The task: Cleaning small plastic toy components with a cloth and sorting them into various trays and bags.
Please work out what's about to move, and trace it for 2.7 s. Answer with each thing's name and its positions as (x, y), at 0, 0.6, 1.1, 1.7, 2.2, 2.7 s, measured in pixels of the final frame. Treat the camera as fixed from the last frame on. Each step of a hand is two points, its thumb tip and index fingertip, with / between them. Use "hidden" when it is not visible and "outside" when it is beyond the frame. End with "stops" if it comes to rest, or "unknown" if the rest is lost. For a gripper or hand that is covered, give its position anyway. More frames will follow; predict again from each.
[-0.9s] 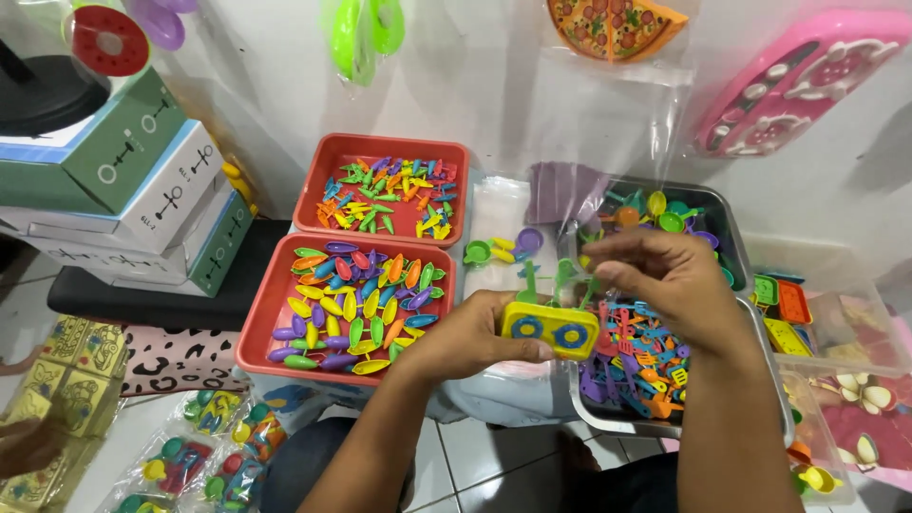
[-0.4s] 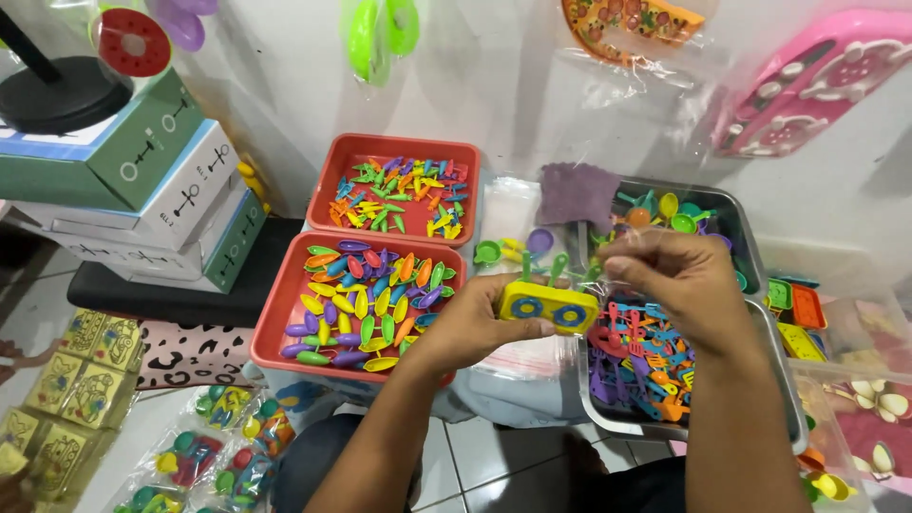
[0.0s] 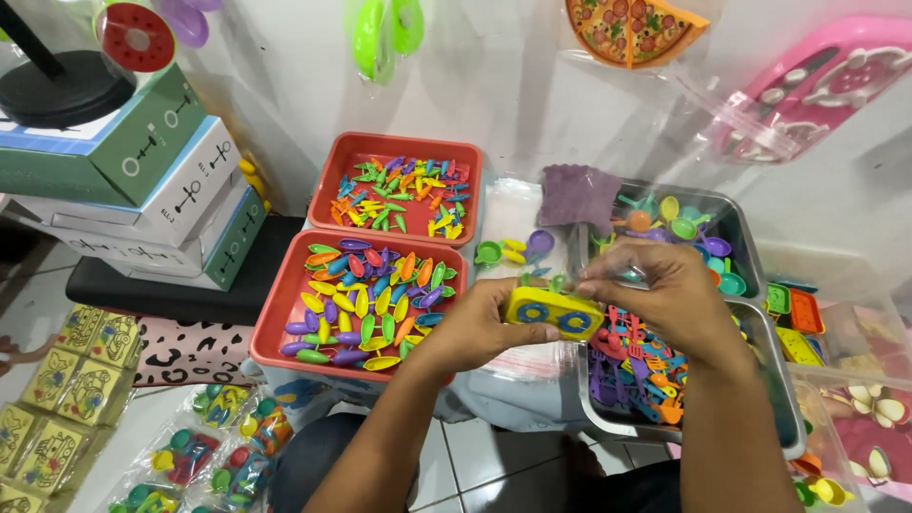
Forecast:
yellow toy stove with green utensils: (553, 313) (549, 306) (536, 349) (495, 355) (484, 359) (506, 370)
clear plastic bag: (648, 197) (649, 188) (552, 254) (500, 286) (499, 306) (511, 331)
pair of small yellow toy vegetables: (513, 251) (513, 251) hidden hidden (546, 218) (548, 274)
left hand: (550, 343)/(554, 303) (544, 337)/(547, 299) (523, 287)/(524, 233) (494, 248)/(504, 225) (503, 251)/(511, 232) (522, 261)/(538, 246)
right hand: (586, 286)/(588, 276) (595, 288)/(594, 269) (556, 308)/(550, 311) (533, 271)/(542, 246) (558, 236)/(559, 216) (570, 293)/(563, 261)

